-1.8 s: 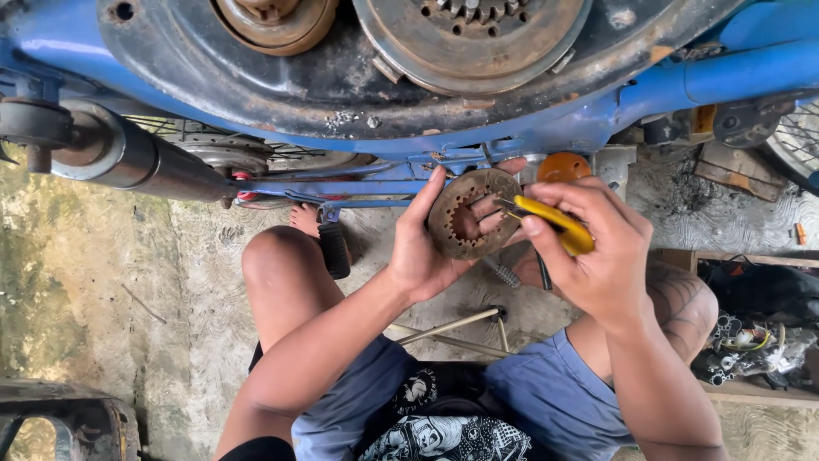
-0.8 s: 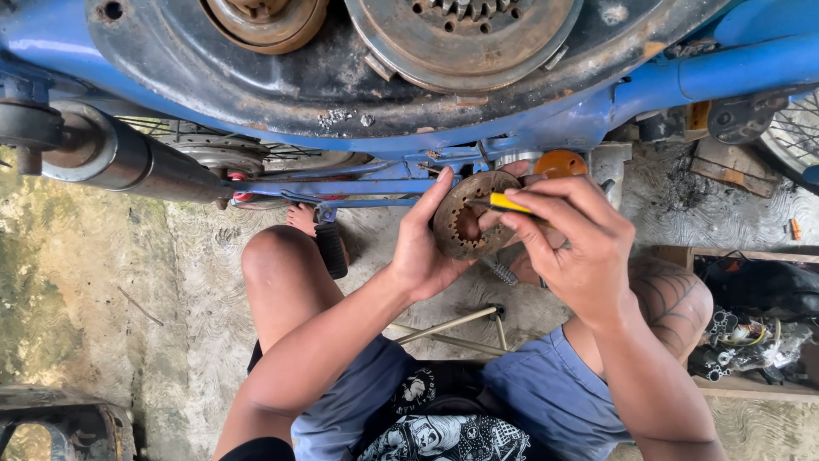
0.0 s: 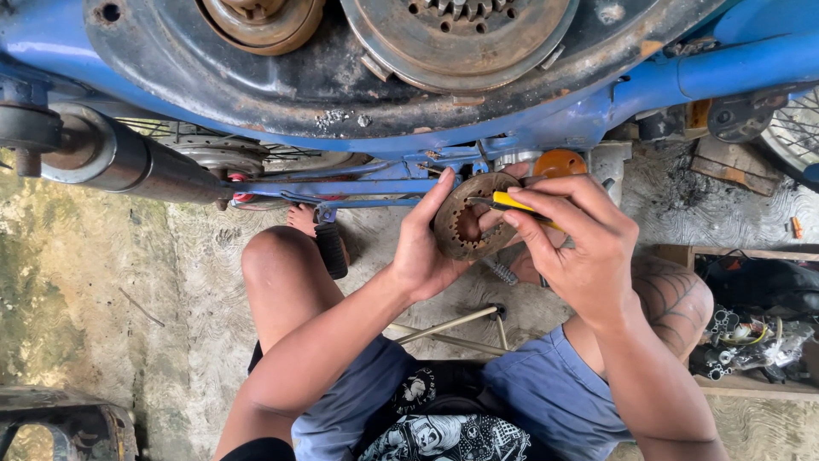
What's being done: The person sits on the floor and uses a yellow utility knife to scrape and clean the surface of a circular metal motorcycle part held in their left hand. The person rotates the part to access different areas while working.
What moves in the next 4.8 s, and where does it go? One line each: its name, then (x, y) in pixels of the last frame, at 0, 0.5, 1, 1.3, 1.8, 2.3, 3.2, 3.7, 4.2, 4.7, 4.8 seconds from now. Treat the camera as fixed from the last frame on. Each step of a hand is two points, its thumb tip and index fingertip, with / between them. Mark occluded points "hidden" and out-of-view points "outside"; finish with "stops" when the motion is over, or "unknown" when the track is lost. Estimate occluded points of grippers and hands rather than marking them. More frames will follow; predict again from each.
brown toothed clutch disc: (480, 216) (481, 217) (481, 218) (480, 219) (481, 218) (477, 218) (446, 193) stops
yellow utility knife: (525, 207) (521, 211) (524, 207) (518, 212) (522, 209) (518, 212) (523, 230) (523, 223) (510, 245) (503, 244) (502, 246)
left hand: (450, 170)/(507, 178) (453, 170)/(515, 175) (453, 172)/(510, 178) (453, 173)/(502, 186) (453, 173)/(508, 180) (453, 172)/(509, 180) (399, 151)/(485, 148) (400, 151)/(483, 149) (395, 151)/(483, 147) stops
right hand: (507, 209)/(511, 194) (506, 209)/(511, 197) (506, 209)/(509, 197) (504, 211)/(507, 199) (504, 211)/(507, 199) (506, 212)/(507, 198) (500, 221)/(498, 211) (501, 221)/(502, 205) (485, 246)/(490, 232) (478, 237)/(485, 230) (477, 237)/(484, 231)

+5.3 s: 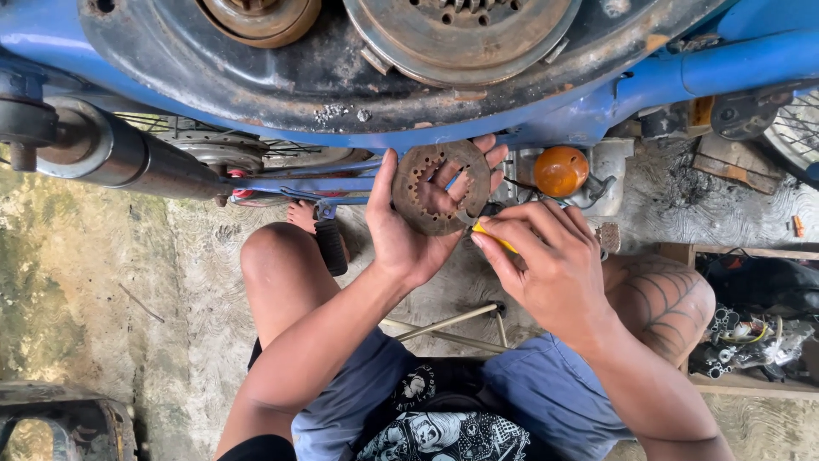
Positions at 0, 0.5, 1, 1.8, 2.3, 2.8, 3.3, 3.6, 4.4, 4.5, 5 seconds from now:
brown toothed clutch disc: (442, 187) (443, 188) (443, 187) (443, 188) (443, 189) (443, 190) (444, 189) (445, 182) (451, 190) (451, 173) (448, 184)
yellow utility knife: (500, 241) (504, 240) (515, 230) (510, 245) (505, 247) (506, 248) (523, 231) (520, 234) (512, 242) (511, 226) (509, 238)
left hand: (390, 146)/(479, 140) (390, 146)/(479, 142) (391, 145)/(478, 139) (393, 148)/(478, 140) (393, 149)/(475, 142) (393, 149)/(475, 142) (390, 146)/(461, 198) (396, 144)/(482, 139) (401, 134)/(455, 143) (397, 141)/(445, 150) (397, 137)/(458, 139)
right hand: (477, 231)/(484, 226) (480, 231)/(486, 227) (488, 226)/(496, 215) (478, 238)/(471, 214) (469, 239)/(468, 222) (470, 237)/(469, 224) (495, 227)/(505, 200) (500, 234)/(504, 215) (489, 241)/(495, 226) (488, 239)/(494, 219) (483, 242)/(488, 224)

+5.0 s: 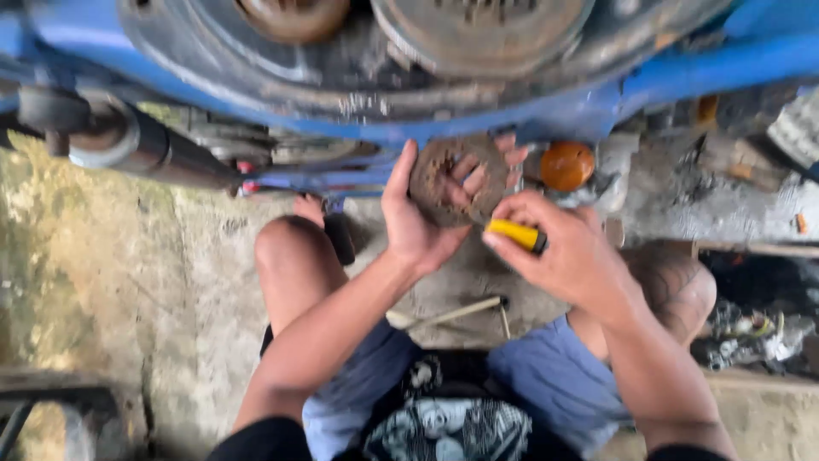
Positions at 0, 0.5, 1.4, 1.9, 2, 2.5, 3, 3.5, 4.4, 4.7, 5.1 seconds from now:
brown toothed clutch disc: (458, 179) (460, 185) (460, 182) (460, 183) (460, 183) (458, 184) (456, 181) (455, 182) (479, 200) (484, 203) (486, 206)
yellow utility knife: (516, 233) (518, 242) (516, 237) (516, 236) (517, 232) (510, 237) (510, 230) (506, 237) (527, 216) (525, 211) (524, 209)
left hand: (410, 134)/(469, 136) (413, 129)/(477, 134) (412, 141)/(482, 128) (414, 144)/(482, 129) (414, 144)/(482, 129) (412, 143)/(478, 136) (408, 144)/(476, 137) (409, 143)/(474, 135) (456, 162)/(494, 164) (466, 160)/(503, 170) (470, 167)/(498, 172)
right hand: (491, 237)/(496, 219) (494, 239)/(498, 225) (496, 237)/(501, 225) (493, 236)/(497, 223) (494, 232)/(498, 218) (492, 231)/(495, 219) (489, 229)/(494, 217) (488, 230)/(492, 219) (504, 213)/(497, 196) (498, 210)/(494, 196) (501, 204)/(496, 197)

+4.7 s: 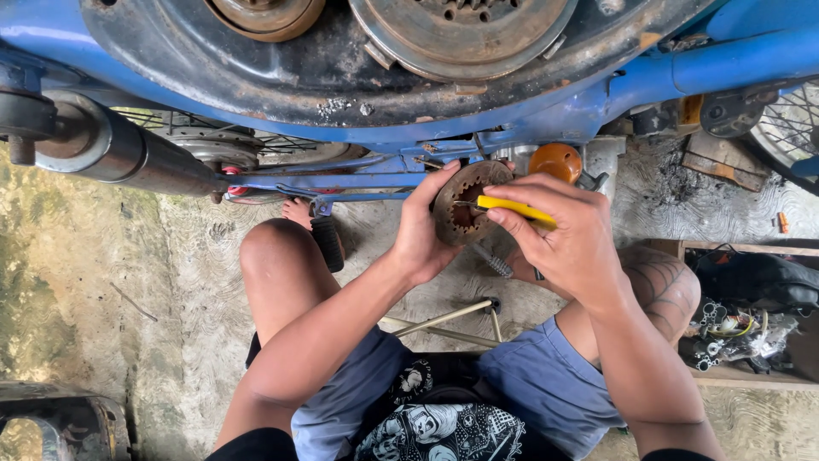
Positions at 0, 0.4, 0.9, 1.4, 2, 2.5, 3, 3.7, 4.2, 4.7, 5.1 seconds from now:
yellow utility knife: (514, 210) (513, 208) (512, 211) (513, 208) (513, 210) (509, 210) (504, 215) (492, 214) (491, 213) (495, 211) (506, 197)
right hand: (487, 209)/(483, 195) (490, 203)/(485, 196) (490, 205)/(484, 198) (491, 204)/(487, 197) (489, 206)/(483, 199) (488, 204)/(484, 197) (489, 210)/(486, 205) (484, 215)/(483, 211) (484, 217)/(485, 213) (489, 212)/(488, 208) (496, 207)/(495, 200)

